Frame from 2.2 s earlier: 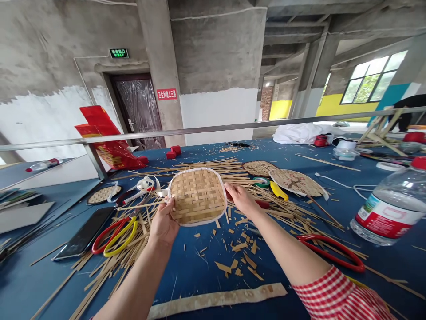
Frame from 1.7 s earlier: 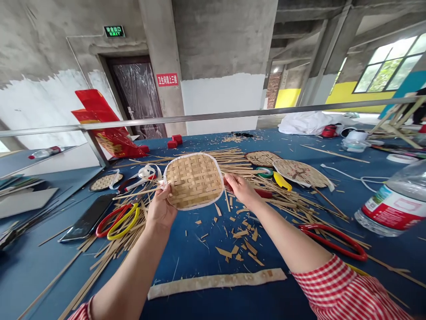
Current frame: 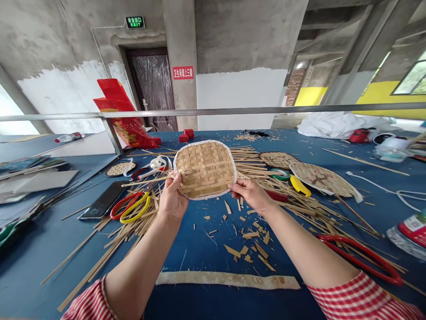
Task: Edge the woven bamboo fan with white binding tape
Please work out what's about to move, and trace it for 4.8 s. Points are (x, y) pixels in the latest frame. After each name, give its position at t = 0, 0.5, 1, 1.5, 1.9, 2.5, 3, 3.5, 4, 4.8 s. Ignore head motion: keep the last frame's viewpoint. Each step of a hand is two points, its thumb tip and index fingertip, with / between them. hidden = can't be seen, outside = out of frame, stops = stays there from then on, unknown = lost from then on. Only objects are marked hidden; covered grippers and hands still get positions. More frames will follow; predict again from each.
woven bamboo fan with white edging and stick handle: (205, 170) (206, 170) (211, 175) (217, 184) (222, 191) (213, 171) (217, 163) (211, 160) (205, 158) (209, 164)
left hand: (180, 174)/(178, 171) (182, 174)/(178, 171) (185, 175)/(184, 170) (191, 177)/(189, 176) (199, 181)/(195, 179) (206, 189)/(216, 181) (207, 188)/(220, 177) (212, 186)/(216, 193) (212, 186)/(214, 197) (226, 196)/(227, 205)
right hand: (229, 185)/(232, 194) (222, 193)/(226, 199) (247, 168)/(240, 178) (249, 167)/(250, 179) (248, 169)/(244, 174) (248, 168)/(248, 189) (238, 173)/(237, 183) (234, 178)/(232, 191) (225, 183)/(225, 194) unknown

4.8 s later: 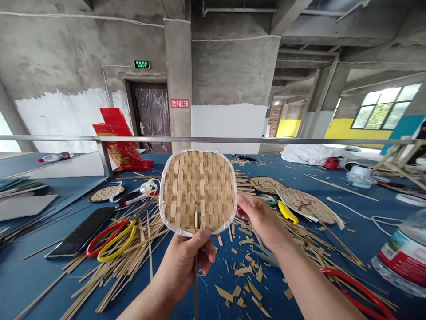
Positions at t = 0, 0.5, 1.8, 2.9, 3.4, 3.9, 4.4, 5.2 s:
woven bamboo fan with white edging and stick handle: (198, 194) (216, 210) (234, 260) (220, 284) (212, 286) (207, 287) (196, 247) (211, 215)
left hand: (213, 227)/(215, 236) (224, 244)/(228, 258) (198, 216)/(205, 214) (212, 220)/(211, 224) (208, 223)/(206, 230) (204, 225)/(202, 230) (182, 203)/(186, 211) (186, 206)/(187, 209)

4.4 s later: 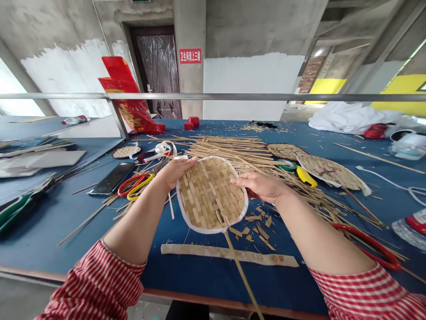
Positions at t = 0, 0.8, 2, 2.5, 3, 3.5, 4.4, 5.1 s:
woven bamboo fan with white edging and stick handle: (212, 195) (227, 169) (236, 152) (234, 153) (229, 154) (220, 150) (226, 153) (227, 158)
left hand: (198, 157)/(202, 165) (203, 159)/(203, 163) (226, 172)/(227, 183) (229, 175)/(230, 186) (226, 176)/(224, 185) (222, 173)/(219, 181) (223, 172)/(223, 180) (218, 174)/(219, 179)
right hand: (231, 180)/(231, 186) (248, 163)/(245, 167) unknown

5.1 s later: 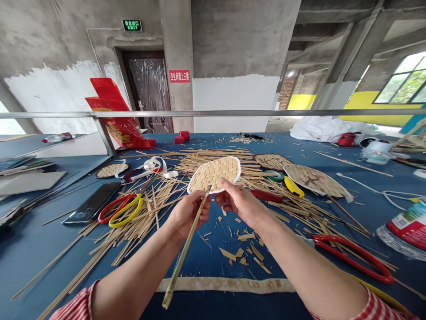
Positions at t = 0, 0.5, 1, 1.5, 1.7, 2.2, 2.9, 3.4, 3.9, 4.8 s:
woven bamboo fan with white edging and stick handle: (214, 176) (197, 160) (198, 159) (194, 158) (195, 158) (191, 159) (191, 161) (188, 161) (190, 163) (192, 159)
left hand: (207, 193)/(208, 199) (207, 188)/(210, 191) (206, 187)/(212, 191) (207, 188)/(211, 190) (207, 187)/(213, 192) (206, 187)/(212, 190) (207, 189)/(210, 188) (209, 188)/(210, 182) (207, 189)/(205, 178) (213, 188)/(214, 179)

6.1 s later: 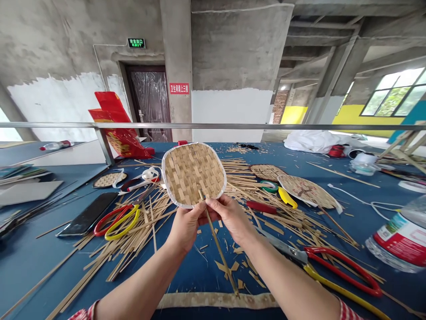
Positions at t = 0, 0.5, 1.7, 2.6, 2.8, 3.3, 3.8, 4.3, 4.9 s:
woven bamboo fan with white edging and stick handle: (194, 175) (196, 177) (196, 178) (196, 179) (199, 176) (215, 179) (208, 189) (236, 269) (221, 291)
left hand: (207, 200)/(211, 200) (206, 199)/(210, 200) (205, 201)/(209, 205) (205, 200)/(210, 203) (201, 196)/(212, 202) (210, 210)/(213, 203) (202, 198)/(210, 192) (212, 225)/(214, 216) (219, 240)/(214, 242)
right hand: (209, 198)/(208, 205) (210, 197)/(208, 208) (208, 203)/(210, 211) (207, 200)/(206, 206) (210, 197)/(211, 207) (225, 190)/(230, 200) (226, 190)/(230, 202) (255, 202)/(242, 195) (224, 236)/(225, 239)

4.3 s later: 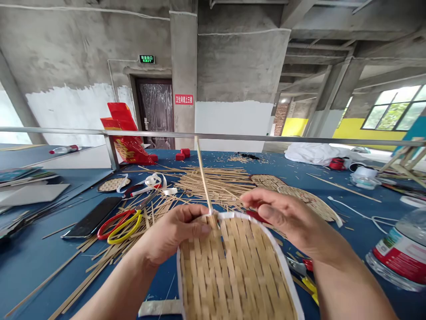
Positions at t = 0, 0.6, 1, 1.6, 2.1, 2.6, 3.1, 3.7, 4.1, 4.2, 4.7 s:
woven bamboo fan with white edging and stick handle: (233, 269) (219, 295) (222, 296) (224, 304) (223, 305) (224, 307) (226, 311) outside outside outside outside
left hand: (212, 228)/(214, 221) (218, 245)/(214, 247) (220, 249)/(212, 249) (222, 254)/(216, 256) (222, 255)/(216, 257) (226, 256)/(219, 261) (227, 260)/(221, 264) (232, 268)/(223, 267) (233, 269)/(225, 270) (233, 269)/(225, 271) (233, 274)/(227, 274)
right hand: (251, 209)/(239, 202) (223, 242)/(224, 246) (223, 247)/(227, 251) (221, 244)/(222, 246) (220, 244)/(224, 249) (222, 242)/(226, 249) (223, 245)/(227, 252) (237, 258)/(241, 268) (239, 263)/(243, 272) (239, 264)/(244, 273) (242, 269)/(245, 275)

